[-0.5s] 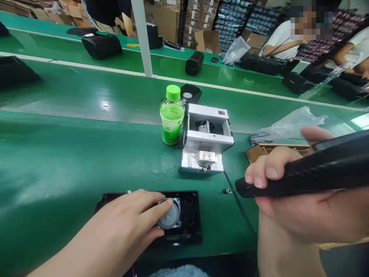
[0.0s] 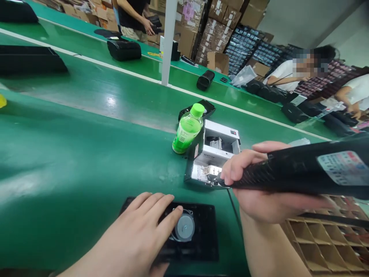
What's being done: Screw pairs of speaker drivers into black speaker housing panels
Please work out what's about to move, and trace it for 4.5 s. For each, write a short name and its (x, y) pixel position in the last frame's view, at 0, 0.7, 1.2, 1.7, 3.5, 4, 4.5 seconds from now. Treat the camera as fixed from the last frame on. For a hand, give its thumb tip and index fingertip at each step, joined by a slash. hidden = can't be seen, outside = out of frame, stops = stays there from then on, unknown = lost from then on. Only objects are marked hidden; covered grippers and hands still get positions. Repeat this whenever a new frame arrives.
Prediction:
black electric screwdriver: (300, 169) (307, 142) (307, 219) (277, 216) (295, 156) outside (263, 275)
left hand: (160, 245)/(181, 211) (178, 233)/(185, 224) (181, 238)/(188, 223) (177, 236)/(187, 221) (178, 236)/(188, 219) (178, 236)/(183, 227) (179, 239)/(181, 229)
right hand: outside/(257, 145) (323, 167)/(248, 140) outside/(320, 164) (343, 249)/(254, 182) outside/(272, 134) (234, 273)/(288, 247) (233, 265)/outside

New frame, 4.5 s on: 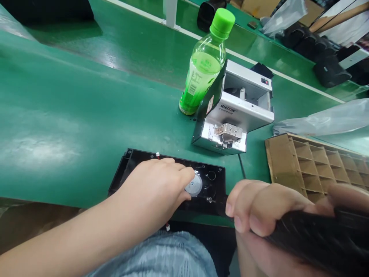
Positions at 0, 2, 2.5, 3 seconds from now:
black electric screwdriver: (311, 239) hidden outside hidden
left hand: (182, 194)/(184, 186) (185, 197)/(183, 192) (182, 198)/(182, 192) (185, 190)/(191, 188)

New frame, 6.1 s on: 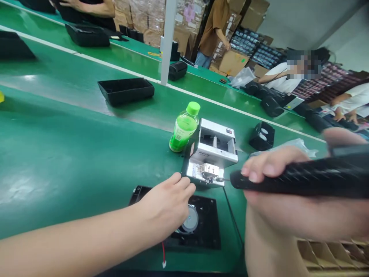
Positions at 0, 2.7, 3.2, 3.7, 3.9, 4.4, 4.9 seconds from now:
black electric screwdriver: (306, 177) (190, 203) (210, 210) (284, 201) (351, 196) (284, 154) (289, 150)
empty black speaker housing shell: (127, 91) (127, 91) (127, 91) (156, 96) (157, 100) (123, 119) (62, 154)
left hand: (179, 205)/(174, 212) (138, 246)/(153, 188) (133, 259)/(151, 188) (156, 110)/(154, 98) (156, 113)/(153, 106) unknown

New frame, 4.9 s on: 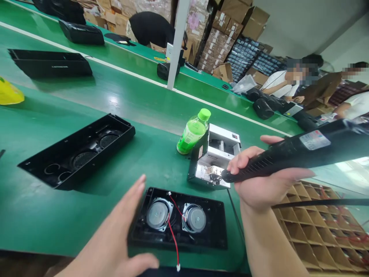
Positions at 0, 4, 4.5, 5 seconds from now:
black electric screwdriver: (294, 152) (248, 273) (244, 261) (254, 258)
left hand: (150, 241)/(138, 185) (186, 239)/(191, 247) (191, 247)/(185, 207) unknown
right hand: (330, 163)/(263, 138) (242, 254)/(250, 266) (237, 268)/outside (254, 250)/(243, 275)

